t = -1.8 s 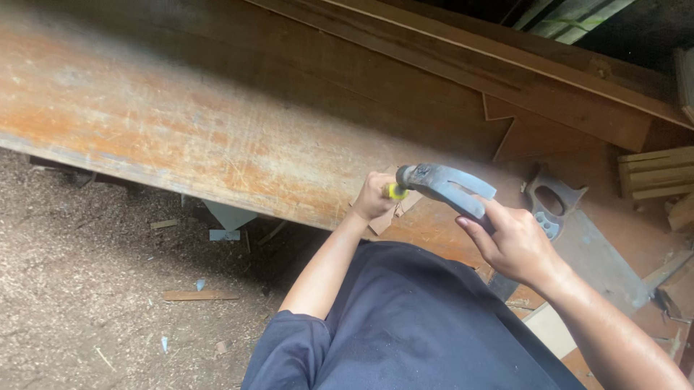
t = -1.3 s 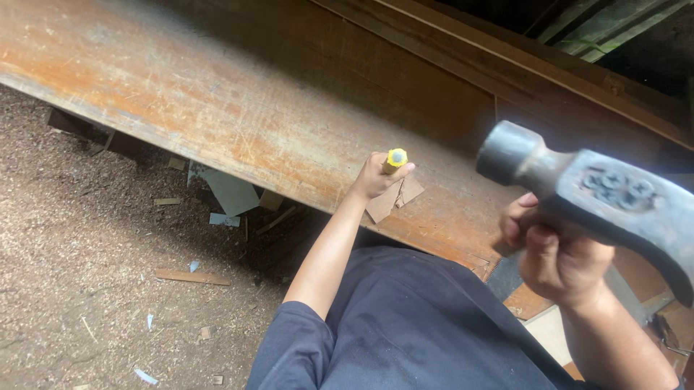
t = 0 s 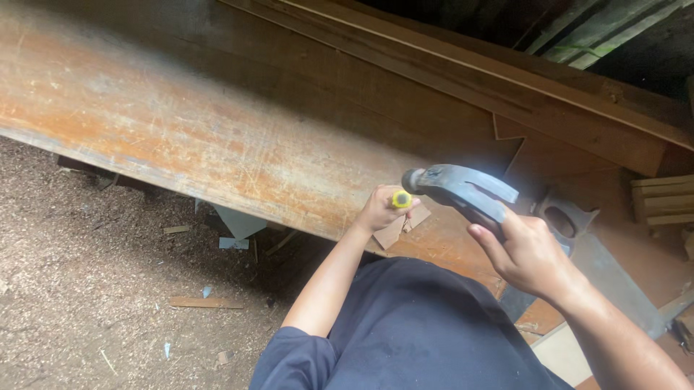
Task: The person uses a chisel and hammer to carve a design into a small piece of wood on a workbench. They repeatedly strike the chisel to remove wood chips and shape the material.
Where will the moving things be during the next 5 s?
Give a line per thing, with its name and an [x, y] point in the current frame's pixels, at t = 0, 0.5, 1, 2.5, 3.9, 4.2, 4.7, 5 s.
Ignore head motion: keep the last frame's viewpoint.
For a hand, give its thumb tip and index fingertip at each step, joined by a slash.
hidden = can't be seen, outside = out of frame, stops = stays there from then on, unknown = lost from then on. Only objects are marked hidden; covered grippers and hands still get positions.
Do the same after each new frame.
claw hammer with dark wooden handle: [472, 200] [542, 235] [457, 210] [580, 246] [466, 191] [485, 193] [458, 204] [469, 205]
yellow-handled chisel: [400, 202] [394, 196] [391, 200] [393, 199] [394, 190] [399, 187] [395, 190] [402, 185]
left hand: [415, 203]/[411, 204] [413, 200]/[408, 207] [406, 207]/[412, 200] [411, 200]/[403, 209] [413, 194]/[406, 198] [413, 193]/[410, 194] stops
right hand: [474, 231]/[475, 207] [526, 273]/[501, 250] [465, 238]/[467, 215] [549, 274]/[518, 240] [468, 217]/[470, 200] [488, 226]/[482, 223] [478, 241]/[477, 225] [464, 223]/[468, 229]

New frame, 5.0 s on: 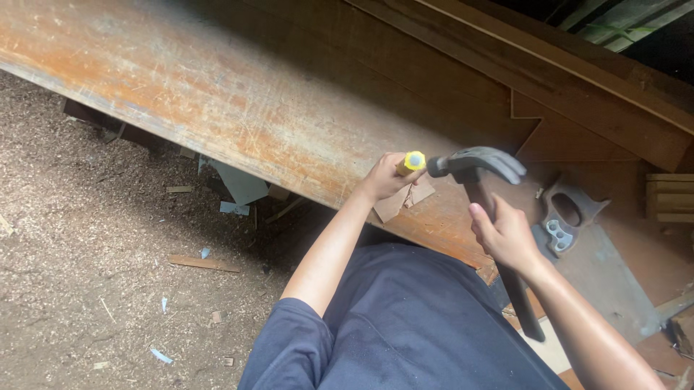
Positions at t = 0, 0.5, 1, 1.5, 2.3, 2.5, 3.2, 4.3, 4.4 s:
claw hammer with dark wooden handle: [478, 190] [434, 223] [437, 226] [438, 227] [436, 224] [437, 223] [439, 224] [464, 177] [464, 178]
yellow-handled chisel: [410, 165] [403, 164] [408, 143] [400, 170] [372, 173] [374, 172] [391, 173] [398, 181] [398, 181]
left hand: [424, 171]/[419, 173] [422, 170]/[415, 178] [425, 156]/[417, 164] [417, 174]/[408, 184] [397, 169]/[386, 184] [401, 169]/[389, 185] [412, 173]/[399, 185] [414, 185]/[414, 178] [414, 186]/[414, 178]
right hand: [471, 208]/[474, 215] [439, 239]/[444, 234] [441, 240]/[447, 236] [440, 240]/[446, 236] [440, 239]/[446, 233] [441, 239]/[446, 233] [442, 237]/[446, 230] [470, 211]/[479, 194] [468, 215]/[472, 189]

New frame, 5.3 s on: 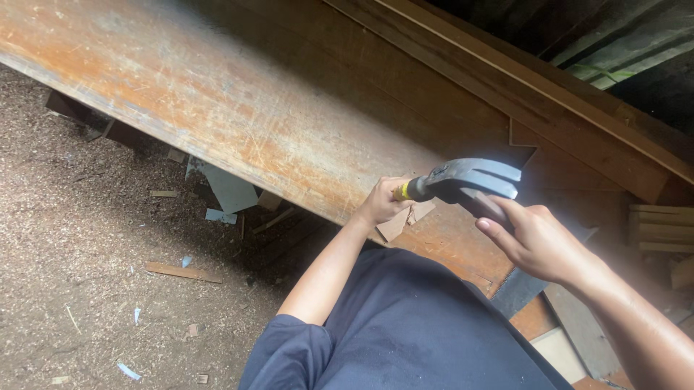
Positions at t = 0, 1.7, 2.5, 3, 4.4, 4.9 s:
claw hammer with dark wooden handle: [471, 192] [462, 208] [612, 230] [487, 198] [532, 194] [456, 216]
yellow-handled chisel: [400, 193] [392, 195] [370, 182] [404, 189] [397, 191] [393, 199]
left hand: [414, 200]/[418, 189] [416, 200]/[412, 198] [400, 186]/[389, 196] [419, 198]/[423, 186] [418, 194]/[409, 199] [419, 203]/[420, 195]
right hand: [477, 222]/[480, 203] [484, 245]/[487, 233] [613, 278]/[580, 242] [495, 230]/[498, 211] [533, 232]/[528, 219] [471, 244]/[476, 229]

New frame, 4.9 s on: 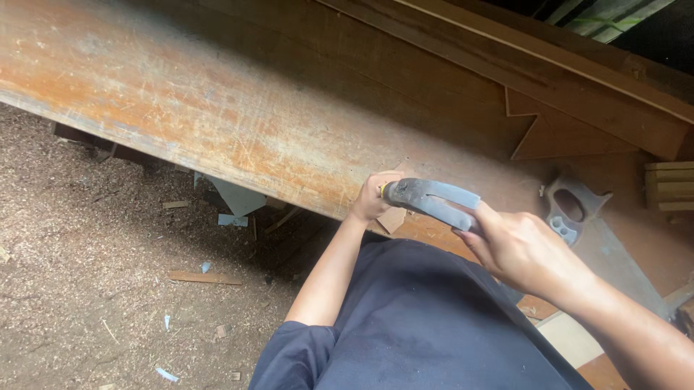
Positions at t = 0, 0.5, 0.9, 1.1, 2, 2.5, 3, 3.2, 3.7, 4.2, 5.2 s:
claw hammer with dark wooden handle: [442, 206] [455, 194] [425, 226] [430, 229] [419, 228] [419, 228] [418, 228] [418, 227] [418, 225] [423, 227] [425, 227]
yellow-handled chisel: [384, 192] [385, 176] [378, 161] [371, 147] [385, 152] [384, 146] [300, 180] [327, 177] [369, 181] [383, 165] [385, 165]
left hand: [411, 193]/[410, 185] [405, 179]/[397, 187] [399, 170]/[391, 180] [394, 159]/[385, 172] [403, 162]/[395, 173] [403, 159]/[393, 171] [323, 174]/[320, 183] [355, 174]/[348, 183] [393, 182]/[382, 193] [403, 171]/[396, 181] [410, 182]/[404, 175]
right hand: [460, 233]/[465, 217] [457, 213]/[458, 217] [433, 241]/[435, 231] [434, 244]/[437, 235] [424, 242]/[432, 236] stops

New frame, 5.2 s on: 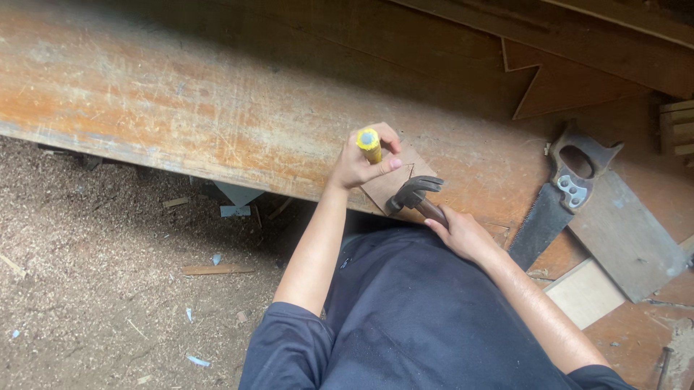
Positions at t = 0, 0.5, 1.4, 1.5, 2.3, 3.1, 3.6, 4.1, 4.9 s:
claw hammer with dark wooden handle: [424, 205] [426, 202] [448, 175] [444, 179] [525, 205] [613, 201] [446, 162] [605, 187] [459, 167]
yellow-handled chisel: [370, 146] [378, 150] [392, 168] [391, 167] [390, 165] [388, 164] [387, 169] [389, 164] [380, 167]
left hand: [399, 162]/[392, 155] [405, 154]/[398, 160] [418, 175]/[413, 165] [418, 176]/[411, 167] [410, 168]/[400, 169] [410, 166]/[399, 170] [412, 170]/[407, 164] [411, 165]/[400, 172] [409, 170]/[405, 160]
right hand: [427, 221]/[435, 210] [430, 220]/[434, 208] [467, 208]/[474, 183] [469, 211]/[476, 189] [459, 213]/[452, 194] [535, 226]/[519, 206] [446, 185]/[454, 167] [572, 232]/[544, 203] [469, 198]/[468, 186]

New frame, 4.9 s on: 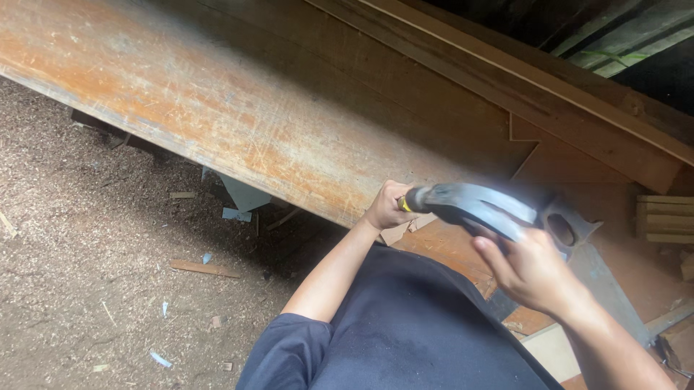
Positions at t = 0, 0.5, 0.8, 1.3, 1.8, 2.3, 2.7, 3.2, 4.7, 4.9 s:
claw hammer with dark wooden handle: [479, 217] [456, 230] [467, 220] [597, 293] [504, 221] [598, 264] [497, 221] [579, 291] [491, 216] [478, 222]
right hand: [485, 244]/[484, 234] [474, 245]/[475, 228] [465, 240]/[466, 228] [488, 257]/[485, 245] [486, 243]/[487, 227] [516, 258]/[518, 267] [478, 244]/[480, 231] [553, 282]/[541, 277] [488, 235]/[482, 229] [489, 245]/[484, 231]

